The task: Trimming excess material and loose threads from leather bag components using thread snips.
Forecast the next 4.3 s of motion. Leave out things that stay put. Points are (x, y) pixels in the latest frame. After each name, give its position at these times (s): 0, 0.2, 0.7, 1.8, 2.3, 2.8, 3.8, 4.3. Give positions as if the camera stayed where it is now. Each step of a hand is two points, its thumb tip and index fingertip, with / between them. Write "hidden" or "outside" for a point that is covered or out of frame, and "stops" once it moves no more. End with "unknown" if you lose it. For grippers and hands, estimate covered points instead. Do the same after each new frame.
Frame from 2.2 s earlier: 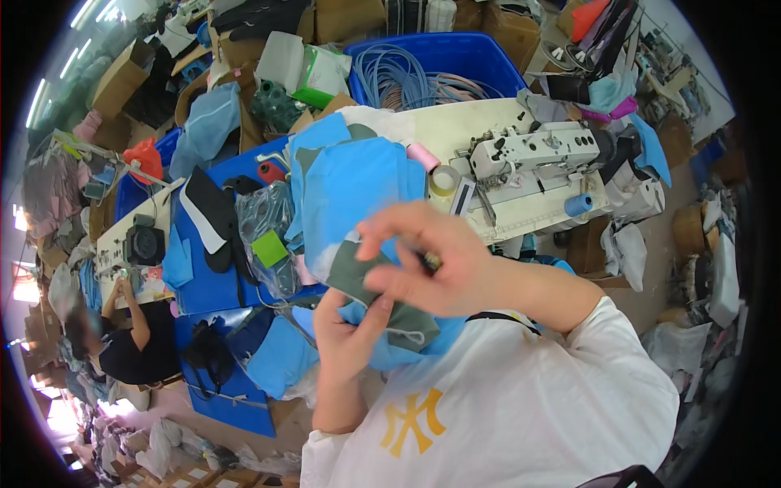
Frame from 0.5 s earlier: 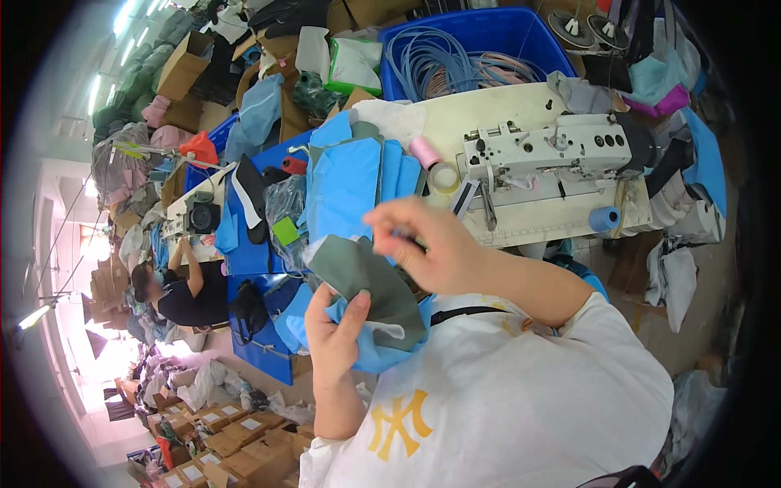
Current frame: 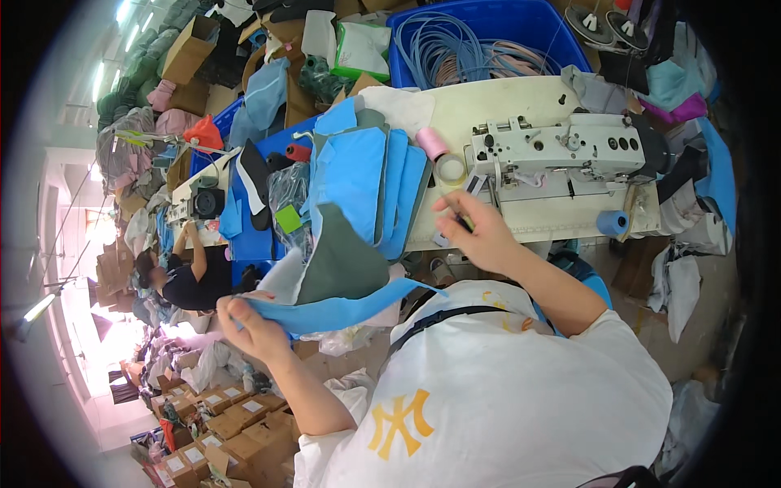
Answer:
blue and grey-green layered bag panel: (342, 283) (330, 282) (315, 318) (336, 258) (331, 185) (339, 171) stops
blue and grey-green layered bag panel: (298, 305) (298, 305) (298, 305) (298, 305) (298, 305) (304, 309) (245, 303) (205, 268)
thread snips with green and blue handles: (463, 220) (423, 239) (357, 310) (381, 208) (356, 197) (379, 182) (387, 209) hidden
left hand: (233, 304)/(250, 296) (216, 344)/(232, 318) (213, 433)/(220, 390) (278, 291)/(290, 279) (322, 239)/(330, 231) (330, 316)/(339, 321) (284, 297)/(288, 304) (262, 327)/(270, 312)
right hand: (438, 222)/(437, 209) (403, 255)/(399, 238) (368, 339)/(345, 310) (389, 218)/(386, 208) (360, 200)/(352, 189) (376, 193)/(371, 180) (385, 224)/(391, 224) (320, 141)/(330, 146)

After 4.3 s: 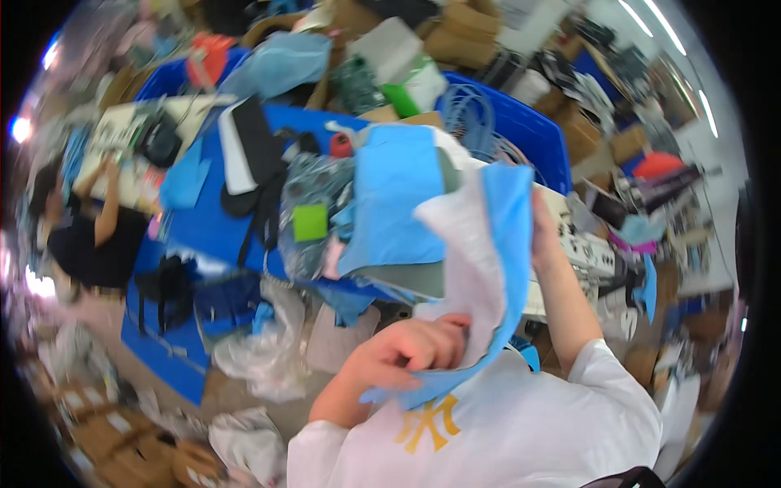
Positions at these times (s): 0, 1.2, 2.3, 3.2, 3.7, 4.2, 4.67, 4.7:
blue and grey-green layered bag panel: (486, 287) (561, 318) (591, 313) (602, 322) stops
thread snips with green and blue handles: hidden (601, 272) (633, 286) (618, 301) (610, 298) (612, 297) (607, 309) (607, 309)
left hand: (414, 391)/(401, 367) (480, 358)/(466, 343) (602, 283)/(594, 275) (596, 285)/(595, 278) (594, 291)/(595, 285) (596, 295)/(593, 297) stops
right hand: (529, 181)/(507, 184) (590, 291)/(596, 280) (634, 290)/(632, 283) (617, 310)/(619, 311) (609, 311)/(613, 310) (609, 305)/(613, 305) (604, 315)/(608, 313) (604, 314)/(608, 313)

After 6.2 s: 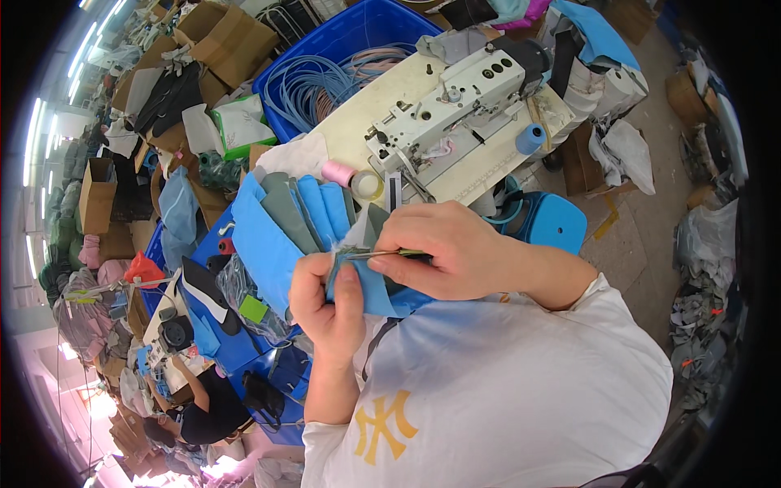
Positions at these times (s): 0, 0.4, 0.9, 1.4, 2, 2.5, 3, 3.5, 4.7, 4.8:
blue and grey-green layered bag panel: (390, 289) (396, 293) (388, 293) (390, 293) (388, 286) (376, 300) (374, 291) (370, 270) (390, 293) (392, 292)
thread snips with green and blue handles: (388, 254) (390, 252) (390, 259) (398, 249) (409, 235) (401, 271) (393, 264) (400, 253) (402, 217) (405, 217)
left hand: (345, 265)/(340, 267) (357, 267)/(351, 272) (345, 271)/(339, 269) (348, 273)/(342, 272) (341, 281)/(341, 277) (308, 297)/(331, 272) (334, 303)/(347, 273) (358, 271)/(326, 256) (327, 277)/(340, 271) (333, 275)/(344, 271)

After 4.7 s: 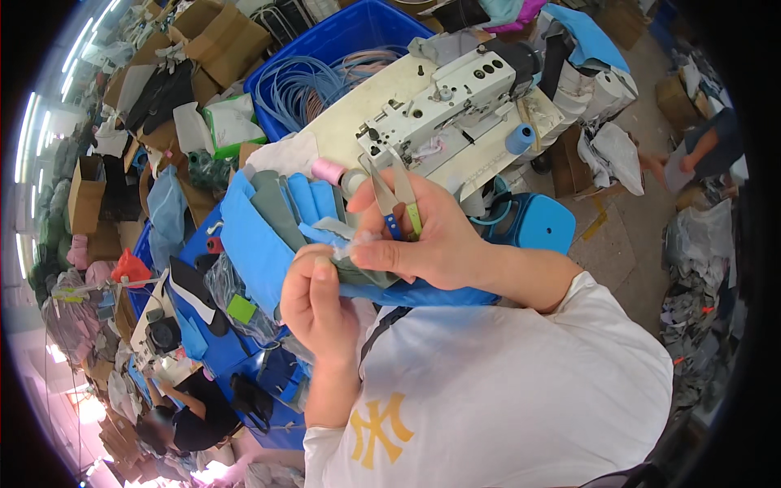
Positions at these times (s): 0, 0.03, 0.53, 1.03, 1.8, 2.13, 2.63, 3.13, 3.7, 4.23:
blue and grey-green layered bag panel: (384, 283) (387, 282) (431, 292) (382, 276) (365, 269) (364, 267) (368, 267) (402, 265) (376, 271) (388, 266)
thread snips with green and blue handles: (397, 205) (400, 205) (387, 217) (375, 249) (363, 246) (362, 242) (358, 235) (386, 200) (404, 219) (407, 219)
left hand: (320, 268)/(334, 263) (326, 266)/(337, 263) (334, 280)/(327, 256) (347, 256)/(340, 237) (335, 254)/(326, 241) (339, 253)/(328, 242) (344, 240)/(339, 237) (373, 250)/(375, 245) (328, 266)/(332, 258) (361, 276)/(352, 278)
right hand: (362, 256)/(358, 213) (364, 254)/(361, 210) (365, 246)/(357, 193) (399, 273)/(406, 262) (384, 266)/(386, 254) (385, 266)/(388, 253) (378, 255)/(380, 244) (382, 223)/(364, 220) (369, 246)/(362, 195) (368, 233)/(368, 197)

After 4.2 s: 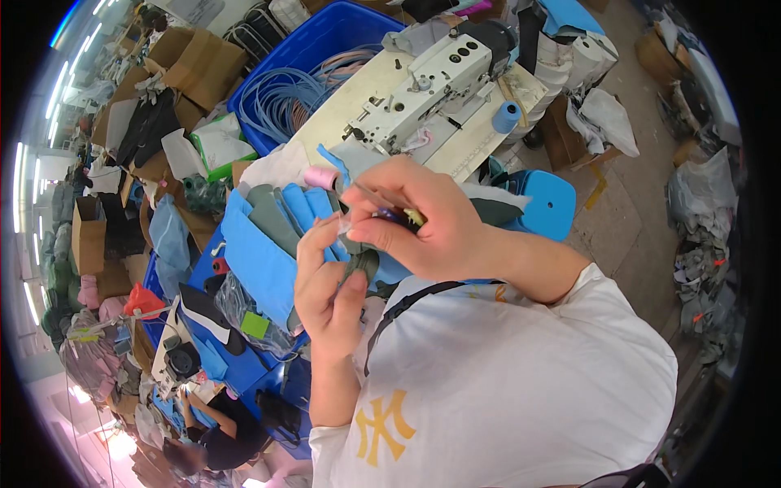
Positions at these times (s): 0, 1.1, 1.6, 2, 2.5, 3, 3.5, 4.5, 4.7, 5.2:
blue and grey-green layered bag panel: (384, 262) (359, 237) (349, 237) (351, 238) (384, 261) (381, 257) (396, 257) (350, 243) (347, 242) (403, 256)
thread snips with green and blue handles: (395, 212) (364, 260) (358, 260) (364, 262) (415, 212) (392, 207) (411, 185) (369, 259) (366, 259) (419, 176)
left hand: (361, 276)/(352, 279) (348, 283)/(339, 269) (335, 283)/(331, 286) (351, 293)/(346, 247) (376, 284)/(364, 283) (348, 265)/(340, 263) (380, 272)/(373, 270) (352, 273)/(347, 269) (349, 273)/(345, 266) (374, 270)/(371, 269)
right hand: (359, 232)/(353, 197) (367, 274)/(378, 264) (360, 273)/(377, 263) (362, 274)/(379, 263) (372, 226)/(387, 193) (360, 234)/(365, 207) (366, 230)/(386, 196) (382, 268)/(393, 255) (380, 267)/(392, 253) (385, 222)/(392, 171)

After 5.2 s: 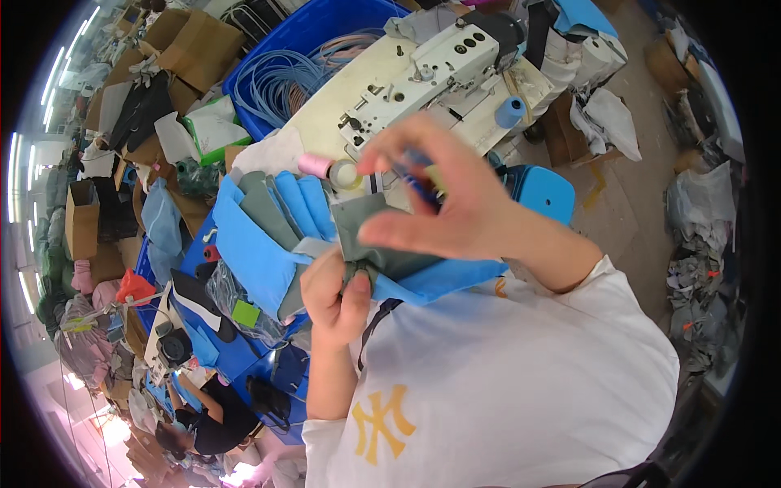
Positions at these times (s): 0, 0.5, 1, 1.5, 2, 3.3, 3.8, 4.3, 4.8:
blue and grey-green layered bag panel: (397, 259) (396, 236) (354, 265) (288, 260) (266, 269) (335, 281) (385, 258) (414, 245) (434, 269)
thread snips with green and blue handles: (417, 181) (416, 164) (367, 226) (307, 282) (274, 296) (354, 237) (406, 273) (431, 251) (479, 230)
left hand: (366, 272)/(363, 270) (372, 262)/(363, 262) (357, 274)/(353, 271) (289, 287)/(293, 285) (275, 302)/(279, 291) (322, 294)/(324, 294) (361, 283)/(366, 277) (396, 268)/(403, 261) (414, 288)/(403, 291)
right hand: (379, 228)/(388, 174) (370, 189)/(393, 158) (330, 254)/(336, 211) (311, 295)/(319, 286) (274, 301)/(281, 295) (323, 262)/(345, 236) (414, 287)/(420, 277) (433, 266)/(441, 261) (441, 245)/(455, 152)

